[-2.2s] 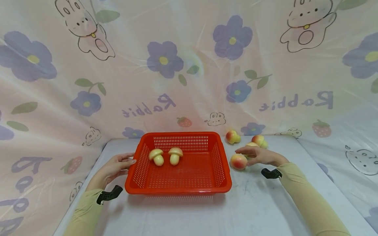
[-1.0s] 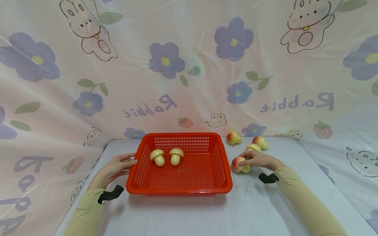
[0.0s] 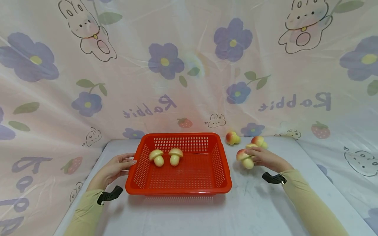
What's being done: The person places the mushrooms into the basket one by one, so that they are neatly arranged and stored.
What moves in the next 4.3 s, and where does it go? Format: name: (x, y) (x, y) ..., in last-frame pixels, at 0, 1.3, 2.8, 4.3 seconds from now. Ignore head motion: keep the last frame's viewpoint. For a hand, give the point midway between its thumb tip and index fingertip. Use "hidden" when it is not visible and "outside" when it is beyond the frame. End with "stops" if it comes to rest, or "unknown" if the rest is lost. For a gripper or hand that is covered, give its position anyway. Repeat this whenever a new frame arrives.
toy mushroom: (245, 159) (220, 135) (190, 147) (187, 156)
right hand: (248, 152) (222, 129) (190, 142) (189, 151)

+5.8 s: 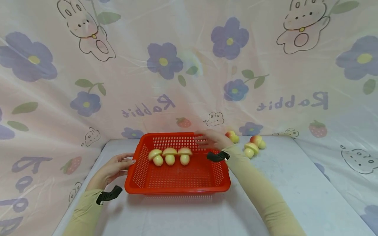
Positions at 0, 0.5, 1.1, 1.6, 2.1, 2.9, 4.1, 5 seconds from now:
right hand: (197, 133) (211, 125) (234, 125) (255, 135) (270, 145) (269, 149) (261, 146) (260, 147)

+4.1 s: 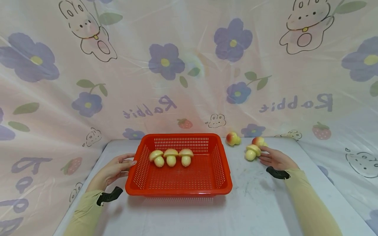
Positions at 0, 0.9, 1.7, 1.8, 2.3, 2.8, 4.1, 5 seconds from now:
toy mushroom: (253, 152) (252, 152) (252, 152) (252, 152) (254, 153) (258, 155) (242, 148) (224, 146)
right hand: (263, 148) (262, 149) (261, 150) (260, 150) (261, 151) (266, 151) (249, 142) (230, 138)

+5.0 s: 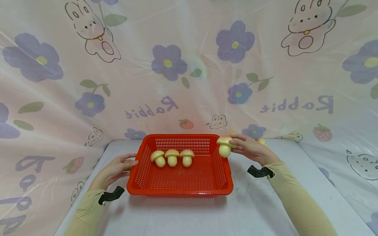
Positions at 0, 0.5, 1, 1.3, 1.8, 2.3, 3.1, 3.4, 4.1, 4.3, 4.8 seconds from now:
toy mushroom: (225, 146) (209, 148) (192, 150) (185, 152) (171, 159) (165, 165) (163, 172) (164, 174) (164, 177) stops
right hand: (231, 139) (214, 142) (196, 143) (188, 146) (172, 154) (165, 160) (164, 167) (166, 169) (167, 171) (167, 171) (167, 166)

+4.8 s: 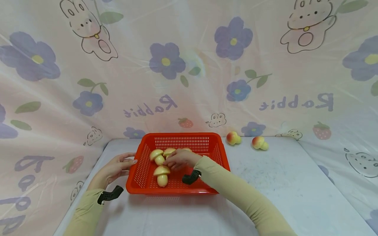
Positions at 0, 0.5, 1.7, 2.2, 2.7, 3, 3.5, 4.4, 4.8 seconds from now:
right hand: (166, 165) (172, 147) (217, 125) (231, 125) (242, 127) (244, 130) (245, 130) (238, 134) (237, 135)

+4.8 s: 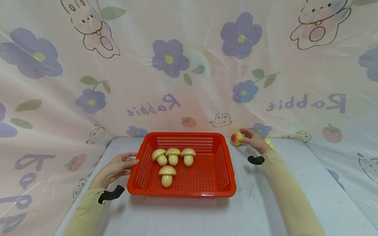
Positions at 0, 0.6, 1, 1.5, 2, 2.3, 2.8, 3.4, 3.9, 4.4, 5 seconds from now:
toy mushroom: (238, 138) (238, 138) (239, 140) (239, 142) (239, 145) (239, 147) (240, 149) (249, 145) (243, 140) (225, 140) (202, 149)
right hand: (242, 136) (241, 136) (240, 138) (241, 140) (242, 140) (242, 142) (243, 142) (253, 138) (248, 133) (230, 133) (205, 141)

